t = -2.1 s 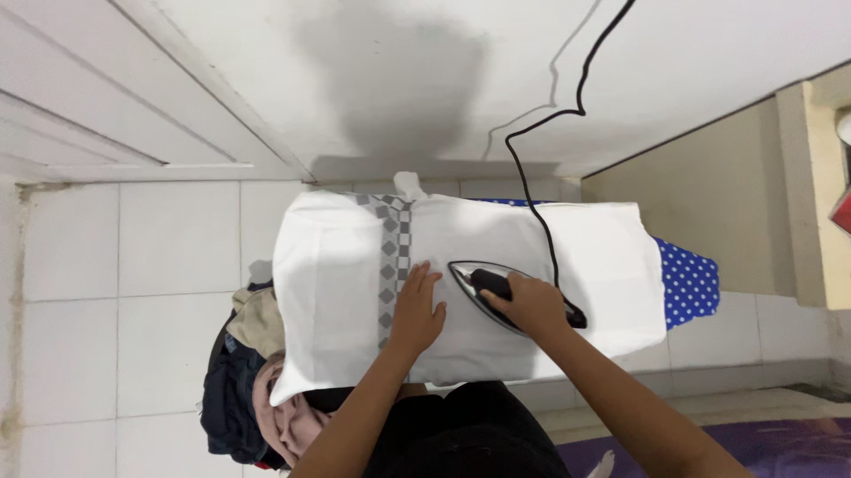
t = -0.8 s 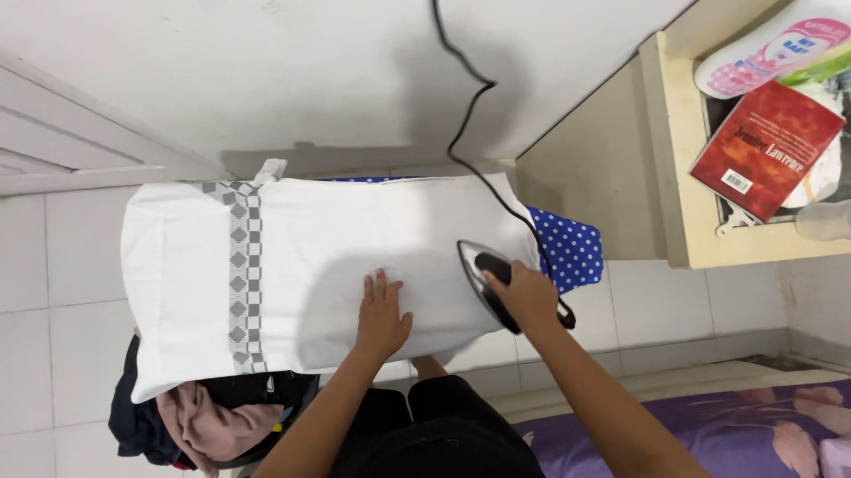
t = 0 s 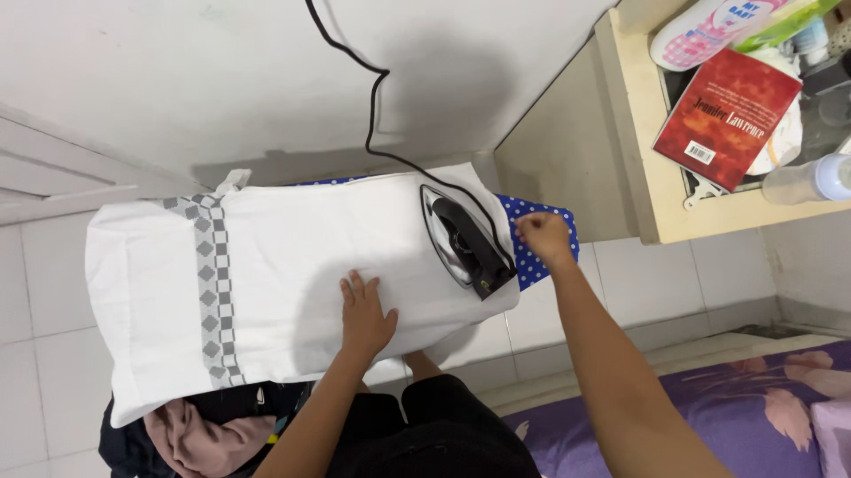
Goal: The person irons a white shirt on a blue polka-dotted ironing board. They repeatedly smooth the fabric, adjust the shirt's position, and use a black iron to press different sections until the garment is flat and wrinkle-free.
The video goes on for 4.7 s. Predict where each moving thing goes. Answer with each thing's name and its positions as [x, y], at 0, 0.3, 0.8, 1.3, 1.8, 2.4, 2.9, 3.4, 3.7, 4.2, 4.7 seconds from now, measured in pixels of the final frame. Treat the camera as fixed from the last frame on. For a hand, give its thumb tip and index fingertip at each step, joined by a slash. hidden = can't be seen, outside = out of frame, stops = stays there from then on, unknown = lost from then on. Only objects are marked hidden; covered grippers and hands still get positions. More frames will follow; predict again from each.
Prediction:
black clothes iron: [465, 244] [465, 244] [465, 244] [465, 244] [456, 239] [457, 222] [464, 256] [465, 250] [384, 287] [326, 261] [261, 252]
left hand: [395, 312]/[373, 278] [397, 314]/[376, 281] [399, 313]/[379, 279] [398, 312]/[379, 277] [376, 289]/[357, 238] [366, 290]/[342, 231] [366, 291]/[341, 233] [324, 312]/[295, 264] [292, 323]/[250, 283] [233, 346]/[183, 312] [183, 361]/[130, 330]
right hand: [523, 217]/[517, 220] [501, 205]/[496, 208] [484, 192]/[487, 183] [509, 213]/[511, 207] [435, 220]/[458, 212] [438, 204]/[463, 210] [446, 240]/[474, 249] [445, 231]/[471, 234] [351, 308]/[375, 287] [284, 271]/[317, 256] [212, 258]/[248, 244]

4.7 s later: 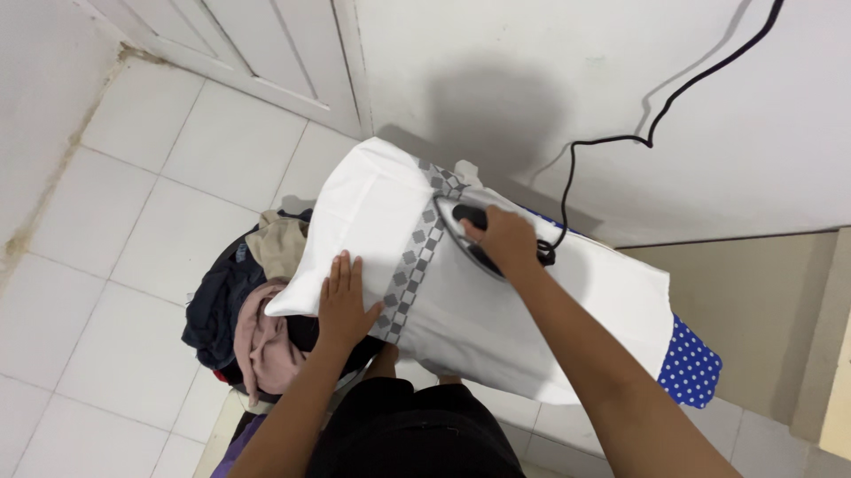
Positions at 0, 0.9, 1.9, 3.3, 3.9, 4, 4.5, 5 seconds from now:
black clothes iron: [487, 236] [424, 242] [506, 241] [702, 314] stops
white shirt with gray patterned band: [472, 279] [472, 279] [472, 279] [472, 279] [495, 254] [500, 247] [490, 255] [472, 242]
left hand: [382, 304]/[356, 257] [369, 301]/[331, 263] [423, 297]/[404, 248] [539, 334]/[536, 282] [429, 304]/[455, 264] [432, 301]/[452, 258] [537, 307]/[539, 266] [318, 287]/[297, 266]
right hand: [460, 226]/[490, 226] [392, 252]/[419, 237] [492, 218]/[518, 229] [722, 285]/[748, 303] [617, 358]/[629, 353] [622, 363]/[632, 359] [679, 230]/[697, 225] [640, 285]/[639, 283]

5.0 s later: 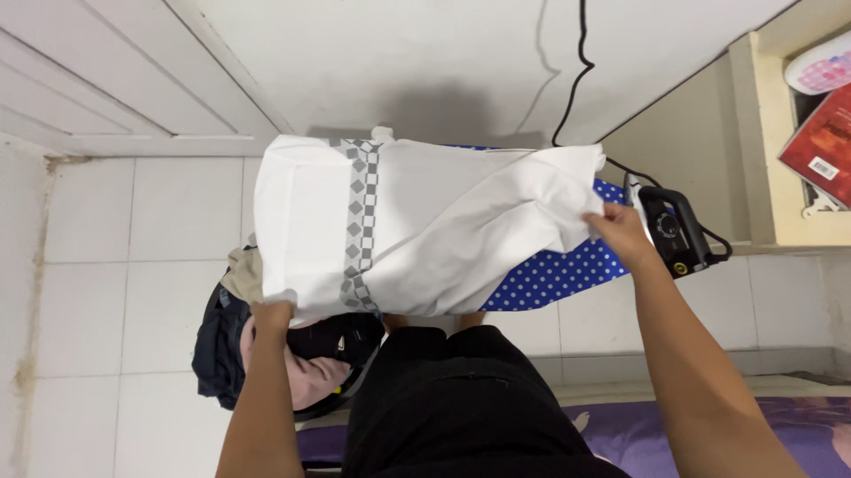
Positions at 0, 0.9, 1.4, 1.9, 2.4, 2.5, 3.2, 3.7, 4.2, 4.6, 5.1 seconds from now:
white shirt with gray patterned band: [425, 226] [421, 231] [445, 226] [416, 223] [428, 215] [427, 191] [431, 217] [440, 201] [431, 218] [424, 225] [433, 243]
left hand: [293, 312]/[270, 298] [221, 296]/[222, 292] [277, 299]/[275, 301] [207, 263]/[224, 253] [342, 161]/[338, 176] [350, 115]/[350, 134] [277, 232]/[275, 245] [291, 222]/[289, 223] [273, 269]/[278, 269] [267, 284]/[267, 289] [299, 336]/[278, 340]
right hand: [583, 217]/[585, 216] [617, 247]/[608, 249] [603, 270]/[618, 270] [625, 239]/[617, 233] [576, 189]/[570, 192] [590, 149]/[587, 149] [597, 238]/[605, 247] [634, 219]/[636, 225] [605, 263]/[608, 271] [592, 280]/[601, 292] [606, 326]/[612, 334]

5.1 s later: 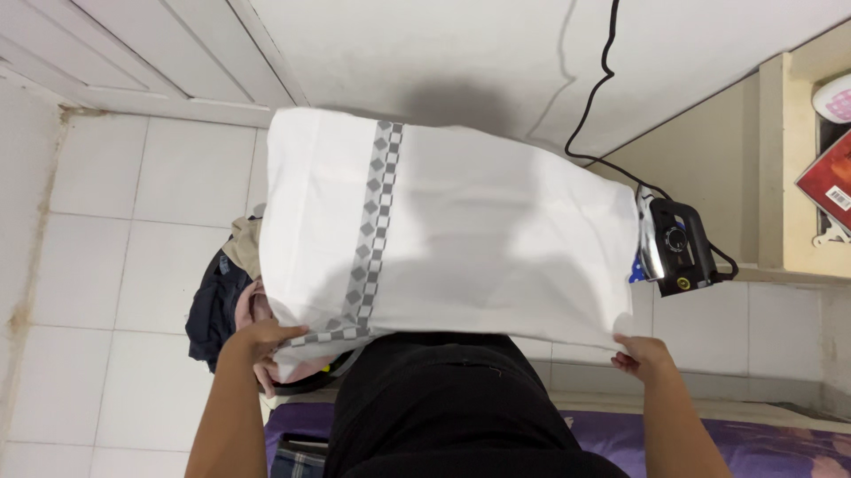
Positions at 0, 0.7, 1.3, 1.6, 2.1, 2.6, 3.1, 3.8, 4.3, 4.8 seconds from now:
white shirt with gray patterned band: [445, 236] [447, 207] [443, 209] [450, 217] [471, 229] [481, 232] [482, 229] [468, 217] [460, 207] [482, 216]
left hand: [308, 321]/[285, 323] [294, 174]/[312, 182] [304, 171]/[316, 185] [350, 183]/[354, 188] [266, 246]/[270, 255] [283, 255]/[280, 255] [299, 256]/[295, 240] [311, 217]/[296, 213] [293, 185]/[288, 180] [280, 247]/[274, 241]
right hand: [615, 330]/[620, 339] [641, 236]/[631, 232] [630, 229]/[622, 227] [601, 244]/[600, 247] [549, 282]/[556, 271] [545, 294]/[554, 286] [544, 296]/[558, 284] [577, 244]/[570, 227] [577, 232]/[587, 227] [568, 295]/[588, 285]

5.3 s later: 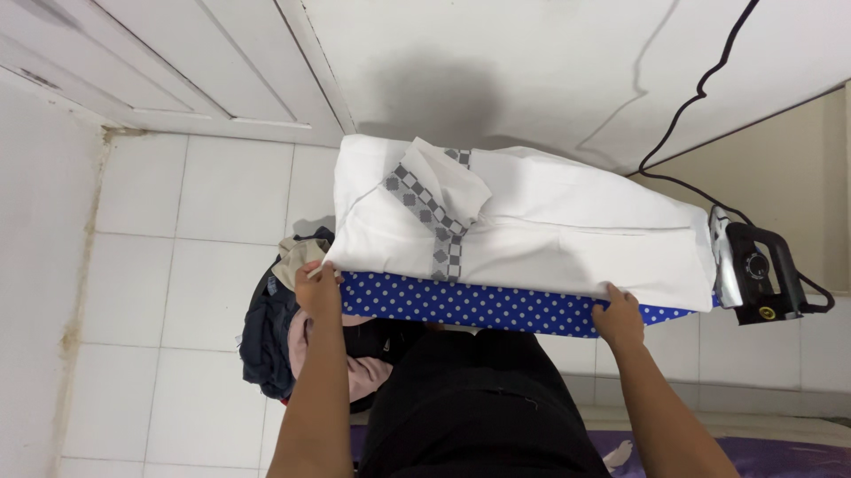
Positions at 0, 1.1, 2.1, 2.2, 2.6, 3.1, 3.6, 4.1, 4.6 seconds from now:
left hand: [328, 263]/[319, 263] [335, 257]/[328, 260] [333, 247]/[330, 254] [328, 242]/[322, 249] [325, 250]/[331, 240] [333, 255]/[323, 246] [328, 246]/[325, 245] [325, 267]/[325, 249] [318, 252]/[313, 239]

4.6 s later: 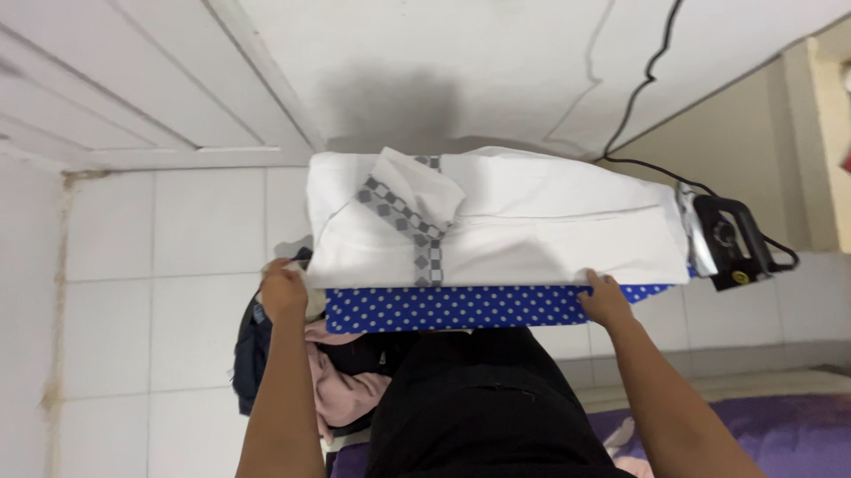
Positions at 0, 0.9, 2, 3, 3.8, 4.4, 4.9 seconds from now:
black clothes iron: [723, 240] [723, 240] [760, 204] [662, 241] [535, 266] [498, 280] [420, 286]
white shirt with gray patterned band: [495, 222] [471, 227] [482, 214] [482, 214] [482, 214] [488, 227] [491, 227]
left hand: [294, 269]/[288, 258] [301, 291]/[298, 292] [523, 273]/[500, 217] [532, 279]/[497, 223] [396, 297]/[380, 294] [314, 287]/[320, 291] [315, 284]/[322, 289]
right hand: [578, 293]/[590, 266] [647, 256]/[644, 265] [738, 199]/[752, 184] [627, 242]/[653, 234] [508, 283]/[530, 271] [476, 283]/[494, 271] [400, 298]/[427, 283]

